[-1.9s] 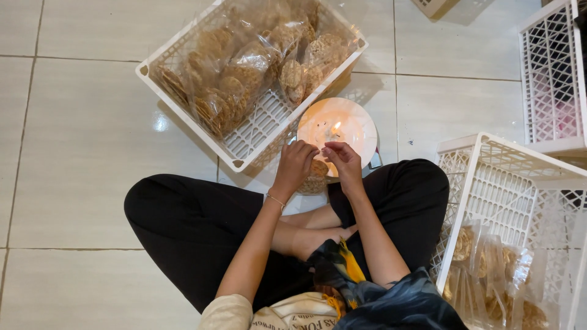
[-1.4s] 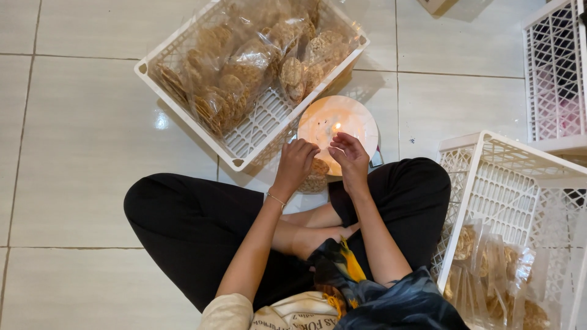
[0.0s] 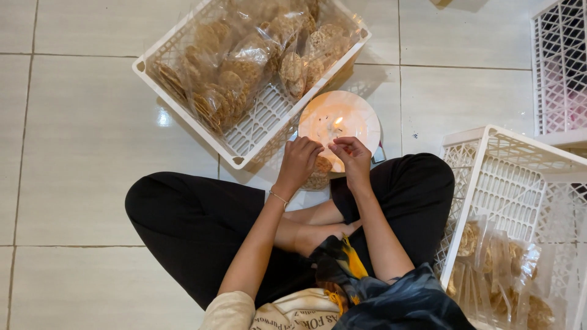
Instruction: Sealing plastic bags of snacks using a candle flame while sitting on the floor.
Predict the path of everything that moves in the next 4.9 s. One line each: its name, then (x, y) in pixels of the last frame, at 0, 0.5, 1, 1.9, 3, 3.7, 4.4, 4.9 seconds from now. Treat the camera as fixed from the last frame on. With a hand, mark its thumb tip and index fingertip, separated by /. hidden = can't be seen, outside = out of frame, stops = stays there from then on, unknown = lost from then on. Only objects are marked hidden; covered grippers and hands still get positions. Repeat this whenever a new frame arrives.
left hand: (325, 149)/(322, 150) (324, 151)/(322, 153) (324, 153)/(322, 156) (323, 152)/(321, 155) (303, 141)/(306, 141) (300, 143)/(304, 145) stops
right hand: (328, 145)/(334, 139) (328, 147)/(328, 149) (326, 149)/(325, 151) (332, 150)/(329, 154) (339, 145)/(332, 148) stops

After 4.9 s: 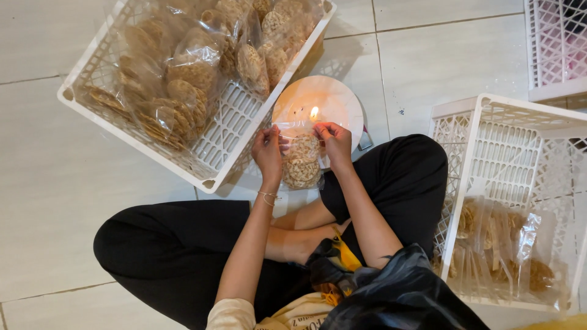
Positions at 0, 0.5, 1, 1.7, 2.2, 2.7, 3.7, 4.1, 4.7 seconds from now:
right hand: (317, 124)/(316, 126) (318, 124)/(316, 127) (320, 123)/(318, 126) (325, 120)/(322, 123) (322, 122)/(321, 122) (311, 134)/(313, 126) (316, 133)/(324, 119) (316, 135)/(325, 119) (309, 139)/(315, 125)

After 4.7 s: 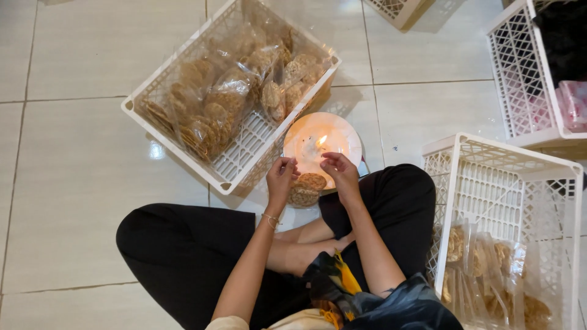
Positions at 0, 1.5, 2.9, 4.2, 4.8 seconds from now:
left hand: (293, 159)/(296, 164) (291, 155)/(290, 157) (294, 157)/(293, 158) (285, 153)/(285, 156) (294, 155)/(293, 155)
right hand: (318, 164)/(323, 154) (313, 164)/(315, 164) (317, 164)/(318, 164) (319, 161)/(316, 163) (326, 156)/(321, 158)

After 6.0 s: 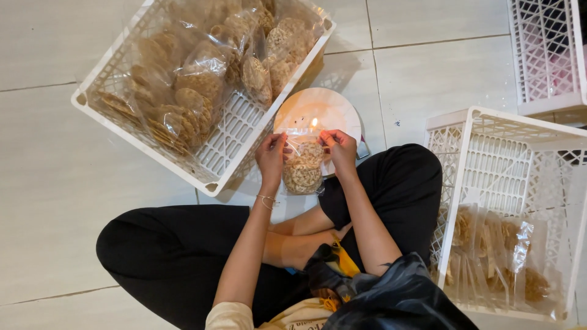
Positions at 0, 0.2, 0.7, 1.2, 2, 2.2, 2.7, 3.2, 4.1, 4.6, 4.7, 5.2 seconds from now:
clear plastic bag of round crackers: (303, 164) (303, 164) (303, 163) (302, 162) (306, 164) (302, 166) (296, 172) (298, 178) (304, 203) stops
left hand: (284, 135)/(286, 138) (284, 135)/(285, 137) (285, 135)/(286, 137) (284, 134)/(285, 136) (289, 134)/(290, 136) (284, 136)/(287, 138) (283, 145)/(283, 146) (287, 152)/(288, 152) (296, 175)/(296, 174) stops
right hand: (322, 131)/(321, 135) (323, 131)/(321, 134) (323, 131)/(323, 134) (321, 129)/(322, 132) (327, 131)/(326, 134) (324, 135)/(324, 136) (316, 145)/(317, 145) (314, 153)/(316, 148) (322, 178)/(323, 163) (321, 181)/(317, 170) (320, 181)/(316, 171) (315, 184)/(314, 175)

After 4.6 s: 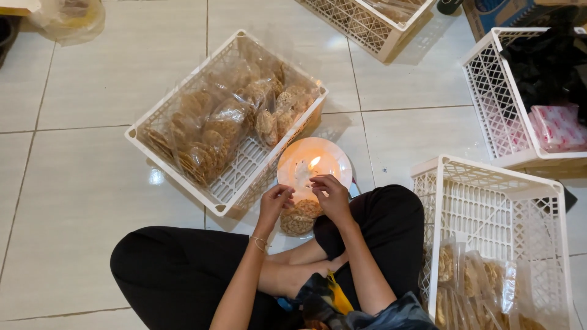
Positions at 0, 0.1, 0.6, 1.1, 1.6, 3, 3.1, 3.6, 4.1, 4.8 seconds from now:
clear plastic bag of round crackers: (301, 215) (300, 214) (299, 213) (298, 213) (298, 213) (294, 200) (295, 200) (301, 194) stops
left hand: (293, 190)/(294, 192) (292, 190)/(293, 192) (292, 189)/(293, 191) (291, 187)/(291, 188) (292, 186)/(292, 187) (280, 174)/(280, 176) (280, 173)/(280, 174) (297, 177)/(293, 171) (298, 182)/(292, 176) (298, 182)/(292, 175)
right hand: (313, 190)/(310, 178) (313, 190)/(310, 179) (310, 194)/(308, 185) (310, 190)/(310, 186) (307, 193)/(308, 189) (312, 178)/(308, 181) (312, 178)/(308, 180) (320, 168)/(315, 171) stops

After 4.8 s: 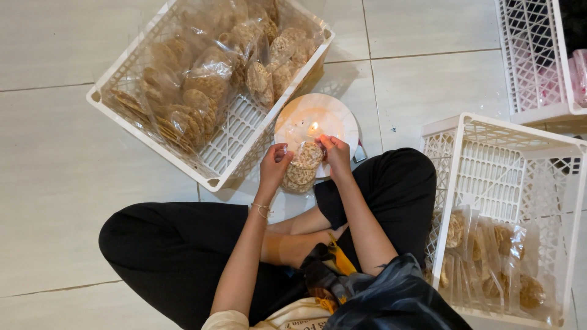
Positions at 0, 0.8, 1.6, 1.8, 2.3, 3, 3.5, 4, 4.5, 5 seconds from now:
clear plastic bag of round crackers: (302, 165) (305, 163) (305, 166) (305, 166) (301, 168) (299, 169) (298, 177) stops
left hand: (294, 154)/(288, 146) (285, 184)/(280, 165) (43, 320)/(24, 311) (34, 306)/(18, 298) (150, 269)/(144, 258) (286, 181)/(293, 171) (285, 168)/(282, 161) (290, 171)/(288, 170) stops
right hand: (322, 135)/(317, 139) (326, 138)/(320, 142) (323, 138)/(318, 142) (323, 139)/(318, 143) (317, 140)/(312, 143) (314, 146)/(309, 148) (307, 158)/(302, 158) (306, 163)/(305, 162) (306, 170)/(306, 167) (310, 165)/(303, 153)

